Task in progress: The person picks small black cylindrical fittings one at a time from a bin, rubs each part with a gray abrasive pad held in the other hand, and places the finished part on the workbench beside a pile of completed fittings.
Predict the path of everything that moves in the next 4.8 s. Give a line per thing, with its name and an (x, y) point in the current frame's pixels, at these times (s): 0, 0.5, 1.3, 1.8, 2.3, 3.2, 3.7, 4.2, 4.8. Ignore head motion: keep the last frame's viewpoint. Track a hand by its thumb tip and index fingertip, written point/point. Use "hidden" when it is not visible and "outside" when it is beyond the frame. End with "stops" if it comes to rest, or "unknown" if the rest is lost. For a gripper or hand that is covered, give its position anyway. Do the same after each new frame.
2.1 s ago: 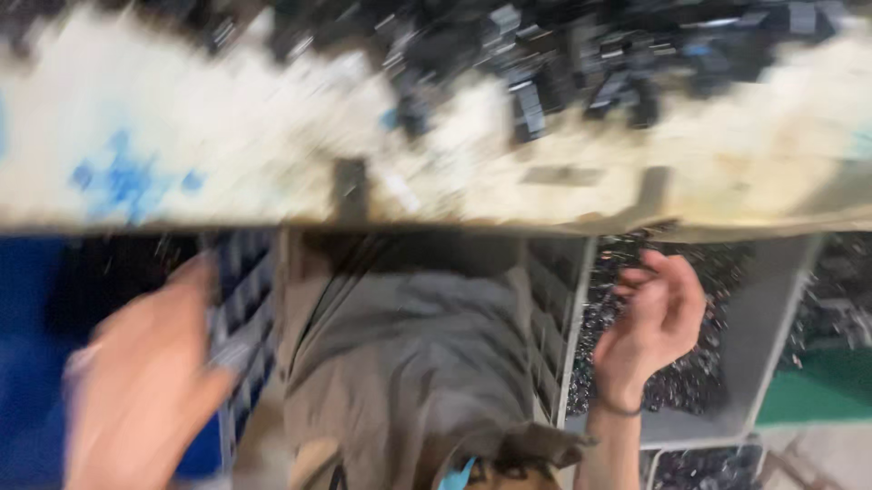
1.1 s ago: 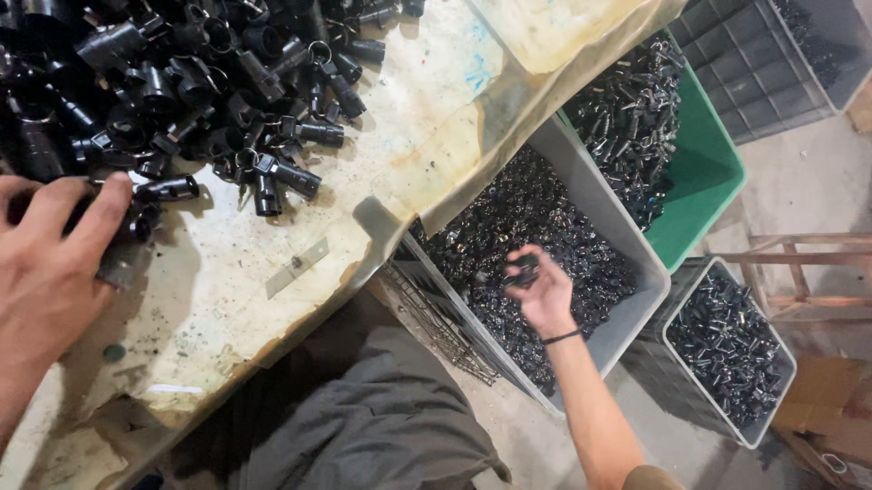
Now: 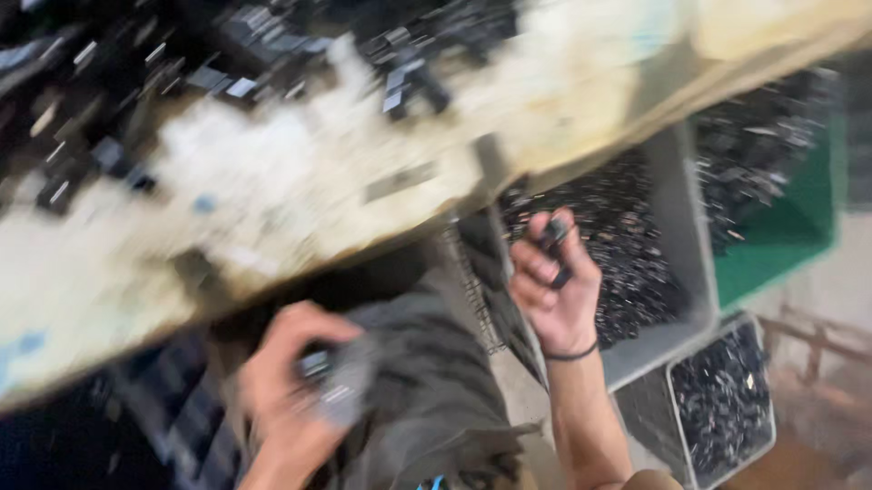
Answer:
handful of small black switch inserts: (553, 248) hidden hidden (405, 306) (422, 287) (414, 274) (410, 266) (420, 295) hidden
left hand: (356, 362)/(338, 338) (412, 405)/(394, 284) (388, 440)/(369, 297) (93, 411)/outside unknown
right hand: (580, 227)/(573, 219) (415, 361)/(407, 347) (390, 391)/(367, 379) (409, 267)/(382, 272) (450, 271)/(418, 268) (346, 403)/(342, 384) (429, 261)/(404, 245) (442, 270)/(415, 287) (380, 388)/(388, 346)

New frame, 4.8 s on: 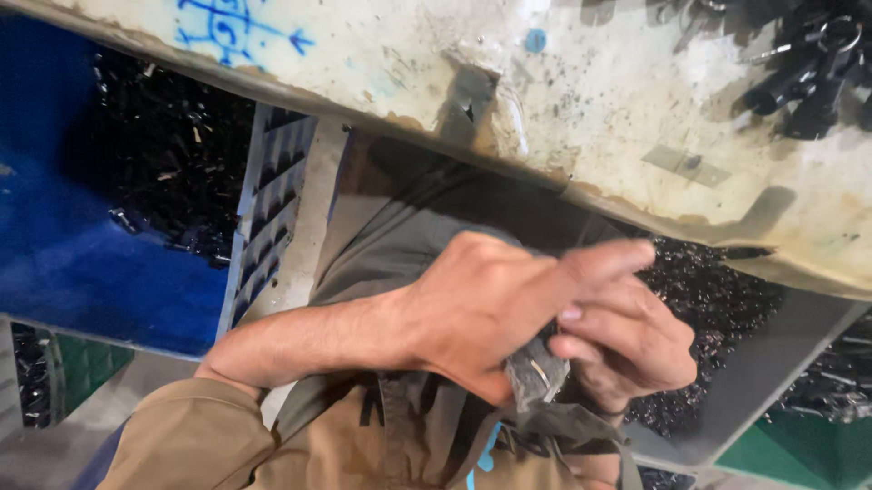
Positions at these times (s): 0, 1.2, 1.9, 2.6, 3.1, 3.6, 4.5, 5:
handful of small black switch inserts: hidden hidden hidden hidden (618, 269) (613, 285) (592, 274) (581, 268)
left hand: (553, 377)/(615, 240) (463, 388)/(615, 267) (484, 408)/(624, 263) (365, 271)/(381, 176) unknown
right hand: (553, 340)/(584, 312) (532, 366)/(539, 335) (539, 361)/(558, 337) (610, 274)/(622, 247) (644, 287)/(617, 244) (638, 309)/(642, 272) (527, 318)/(536, 294) (624, 264)/(579, 232)

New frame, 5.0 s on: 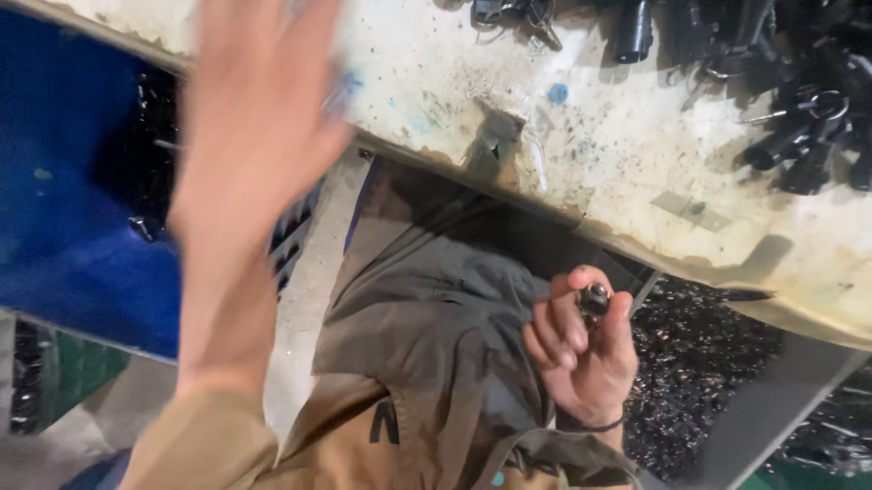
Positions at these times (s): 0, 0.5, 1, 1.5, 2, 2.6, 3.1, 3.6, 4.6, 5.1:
handful of small black switch inserts: (593, 302) (604, 307) (608, 355) (626, 384) (640, 340) (655, 293) (621, 320) (610, 366) hidden hidden
black cylindrical lock fitting: hidden (387, 34) (566, 324) (590, 306) (555, 341) hidden hidden hidden hidden hidden
black cylindrical lock fitting with keys: hidden hidden (410, 157) (410, 157) (410, 157) (410, 157) (503, 129) (536, 330) hidden hidden
right hand: (634, 301)/(592, 269) (636, 336)/(634, 303) (628, 385)/(662, 376) (717, 387)/(698, 360) (578, 369)/(596, 361) (652, 321)/(673, 279) (639, 345)/(645, 322) (607, 353)/(643, 348) (637, 298)/(633, 291) (640, 326)/(649, 311)

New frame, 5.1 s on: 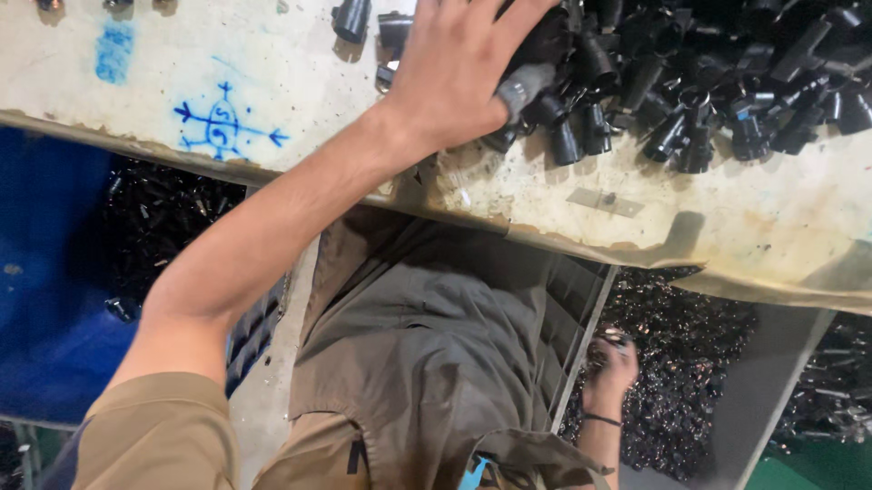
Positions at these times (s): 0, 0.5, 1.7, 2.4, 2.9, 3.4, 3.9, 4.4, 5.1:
handful of small black switch inserts: (610, 343) (729, 389) hidden hidden (532, 334) (531, 344) (528, 332) (523, 334) (502, 308)
black cylindrical lock fitting: hidden hidden (522, 356) (492, 327) (487, 315) (473, 325) (477, 317) (475, 328) hidden
right hand: (605, 320)/(611, 305) (768, 386)/(769, 377) (558, 356)/(558, 353) (485, 334)/(487, 308) (513, 329)/(512, 319) (500, 332)/(505, 324) (506, 328)/(506, 317) (497, 336)/(494, 325) (521, 317)/(509, 308)

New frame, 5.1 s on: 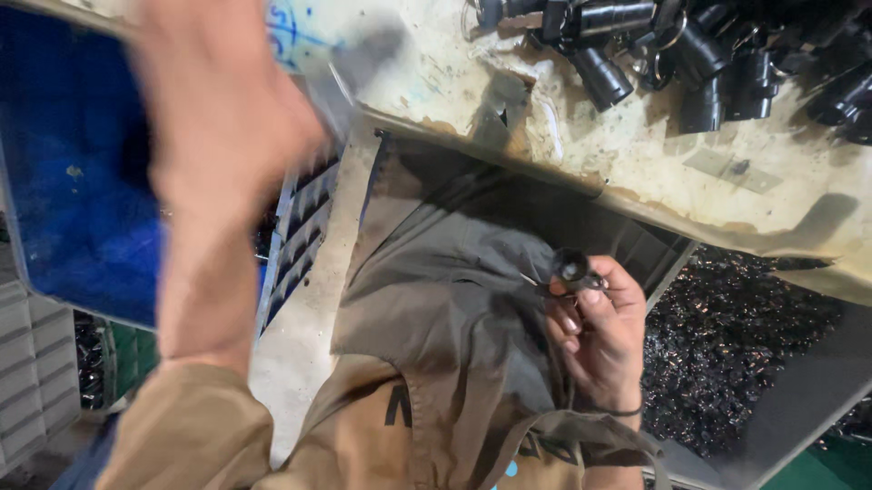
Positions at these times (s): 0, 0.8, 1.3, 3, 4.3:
handful of small black switch inserts: (572, 275) (604, 300) (598, 345) (648, 311) (637, 286)
black cylindrical lock fitting: hidden (506, 274) (554, 330) hidden hidden
left hand: (389, 124)/(347, 24) (545, 302)/(530, 269) (568, 378)/(596, 275) unknown
right hand: (595, 289)/(580, 276) (640, 290)/(611, 275) (608, 364)/(630, 347) (685, 321)/(665, 314) (689, 279)/(652, 237)

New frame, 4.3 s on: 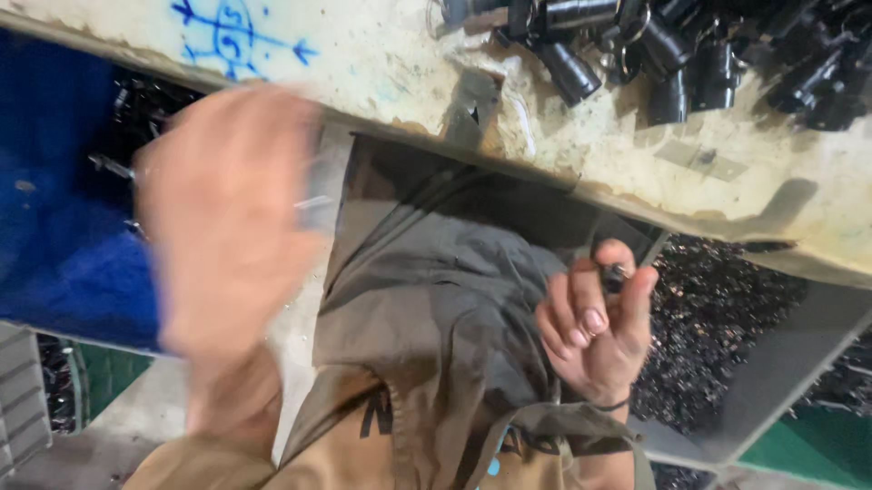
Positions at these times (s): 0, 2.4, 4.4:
handful of small black switch inserts: (612, 278) (613, 307) (656, 277)
left hand: (307, 195)/(306, 112) (491, 4)/outside outside
right hand: (661, 269)/(624, 228) (639, 309)/(629, 284) (683, 300)/(676, 272)

